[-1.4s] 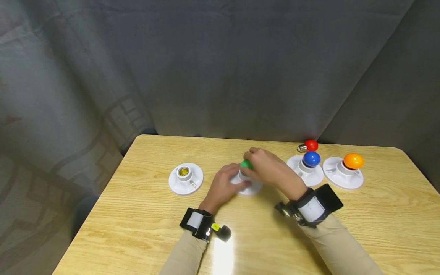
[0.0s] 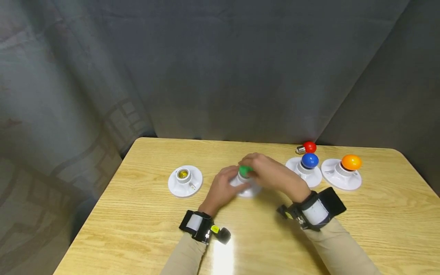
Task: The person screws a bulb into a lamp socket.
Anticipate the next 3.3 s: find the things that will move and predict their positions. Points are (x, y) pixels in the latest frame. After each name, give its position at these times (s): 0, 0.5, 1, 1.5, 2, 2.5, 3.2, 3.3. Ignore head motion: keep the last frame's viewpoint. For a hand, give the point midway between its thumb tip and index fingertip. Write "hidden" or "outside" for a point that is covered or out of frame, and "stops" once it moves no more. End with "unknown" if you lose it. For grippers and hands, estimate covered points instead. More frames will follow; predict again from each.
right hand: (246, 175) (246, 170) (243, 164) (245, 167) (247, 174) (246, 171) stops

